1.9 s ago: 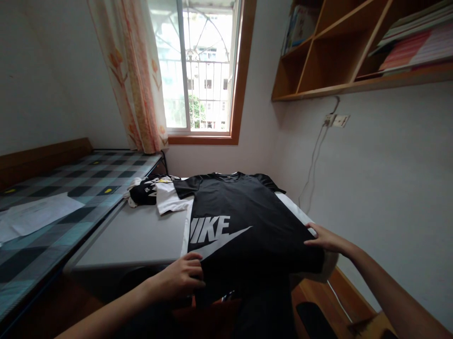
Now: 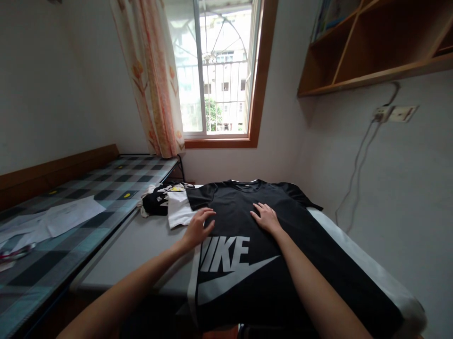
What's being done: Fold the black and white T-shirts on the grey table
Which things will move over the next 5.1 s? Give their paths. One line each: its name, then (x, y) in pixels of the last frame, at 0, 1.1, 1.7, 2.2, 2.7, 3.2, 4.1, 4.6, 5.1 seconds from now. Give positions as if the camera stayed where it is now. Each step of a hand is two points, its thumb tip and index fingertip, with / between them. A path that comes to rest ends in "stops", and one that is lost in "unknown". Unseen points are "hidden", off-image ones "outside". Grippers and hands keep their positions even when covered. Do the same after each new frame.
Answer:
black T-shirt with LIFE print: (157, 201) (164, 186) (206, 153) (238, 214) (237, 216) (232, 217) (227, 222) (229, 223) (225, 221)
left hand: (213, 220)/(216, 214) (159, 166)/(154, 165) (202, 120)/(201, 119) (221, 204)/(218, 200) (227, 213)/(231, 213) (235, 223)/(234, 207) (206, 202)/(202, 196) (221, 221)/(222, 213) (185, 199)/(183, 195)
right hand: (251, 212)/(253, 205) (255, 212)/(253, 209) (255, 205)/(252, 203) (277, 199)/(265, 195) (257, 205)/(256, 199) (242, 205)/(242, 200) (261, 198)/(261, 200) (255, 199)/(256, 204) (267, 198)/(267, 202)

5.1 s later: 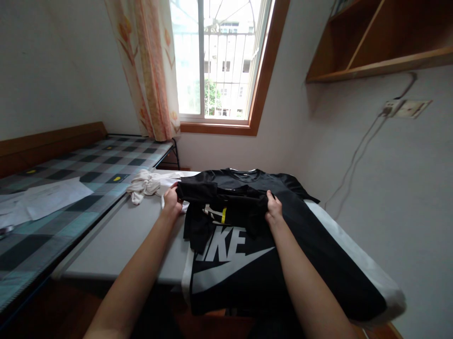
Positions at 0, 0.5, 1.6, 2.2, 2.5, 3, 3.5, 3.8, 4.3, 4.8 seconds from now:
left hand: (180, 186)/(179, 182) (208, 209)/(227, 198) (214, 199)/(213, 201) (169, 174)/(169, 178) (171, 180)/(166, 173) (205, 192)/(210, 191) (210, 201)/(212, 194) (209, 194)/(205, 203) (212, 205)/(223, 192) (214, 206)/(223, 194)
right hand: (267, 189)/(266, 192) (259, 196)/(255, 188) (249, 192)/(250, 195) (271, 189)/(270, 190) (269, 188)/(268, 189) (269, 188)/(268, 186) (261, 188)/(260, 192) (256, 193)/(255, 194) (237, 209)/(235, 210) (237, 209)/(236, 210)

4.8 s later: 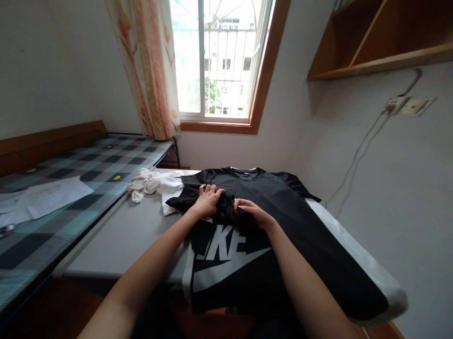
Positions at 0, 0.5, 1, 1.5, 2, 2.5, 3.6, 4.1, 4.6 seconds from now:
black T-shirt with LIFE print: (224, 211) (222, 211) (228, 208) (228, 209) (229, 210) (228, 209) (225, 202) (235, 136) (302, 111)
left hand: (215, 205)/(223, 192) (220, 200)/(215, 198) (209, 187)/(205, 185) (209, 184)/(209, 184) (211, 188)/(209, 187) (203, 186)/(204, 185) (196, 169)/(193, 170) (202, 118)/(186, 91) (238, 23)/outside
right hand: (238, 208)/(236, 209) (242, 200)/(241, 201) (271, 183)/(271, 186) (271, 183)/(270, 187) (267, 183)/(267, 188) (267, 184)/(266, 188) (263, 183)/(267, 185) unknown

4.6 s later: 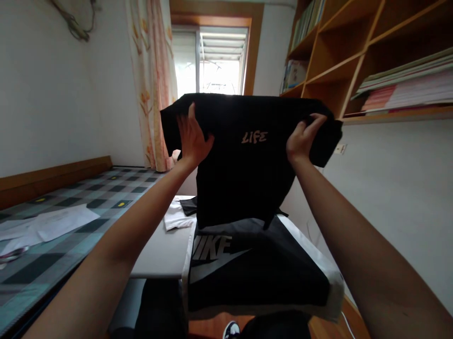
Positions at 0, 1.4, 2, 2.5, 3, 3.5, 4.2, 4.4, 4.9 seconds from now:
black T-shirt with LIFE print: (244, 160) (238, 244) (235, 238) (234, 240) (236, 239) (237, 242) (238, 244) (238, 241) (237, 239)
left hand: (214, 132)/(196, 102) (217, 206)/(218, 203) (218, 192)/(216, 193) (219, 192)/(217, 193) (219, 195)/(216, 195) (217, 195)/(214, 194) (203, 205)/(201, 201) (200, 199)/(201, 199) (197, 201)/(198, 196)
right hand: (305, 121)/(303, 114) (254, 198)/(253, 197) (251, 191)/(251, 191) (249, 193)/(249, 195) (242, 195)/(245, 194) (225, 206)/(229, 202) stops

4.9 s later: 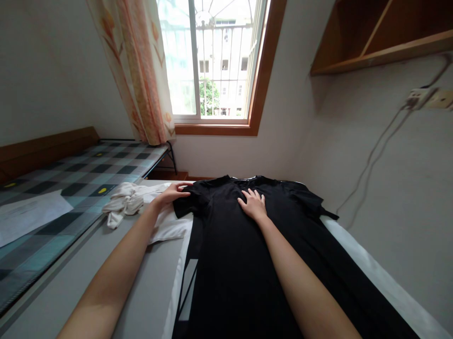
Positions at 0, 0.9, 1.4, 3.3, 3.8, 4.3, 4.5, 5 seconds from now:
left hand: (191, 195)/(194, 185) (194, 193)/(196, 194) (189, 191)/(193, 187) (225, 211)/(220, 196) unknown
right hand: (239, 199)/(242, 191) (238, 198)/(242, 191) (238, 199)/(241, 191) (306, 190)/(312, 191) (321, 190)/(324, 190) (307, 190)/(321, 182) (313, 194)/(324, 181) (305, 192)/(306, 188)

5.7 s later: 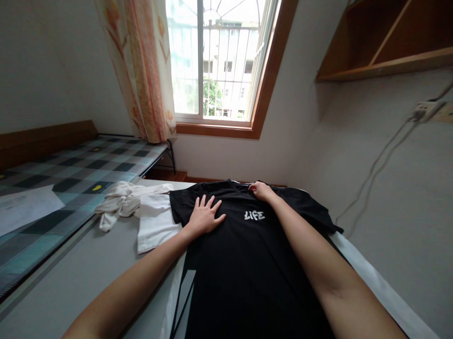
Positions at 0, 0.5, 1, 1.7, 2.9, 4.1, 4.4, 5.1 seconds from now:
left hand: (226, 216)/(221, 200) (230, 194)/(231, 189) (232, 186)/(232, 184) (230, 186)/(230, 180) (243, 200)/(232, 188) unknown
right hand: (253, 190)/(248, 191) (263, 190)/(257, 189) (262, 187)/(258, 188) (258, 189)/(260, 181) (311, 202)/(314, 202) (317, 197)/(313, 196) (283, 188)/(284, 185) (262, 197)/(268, 191)

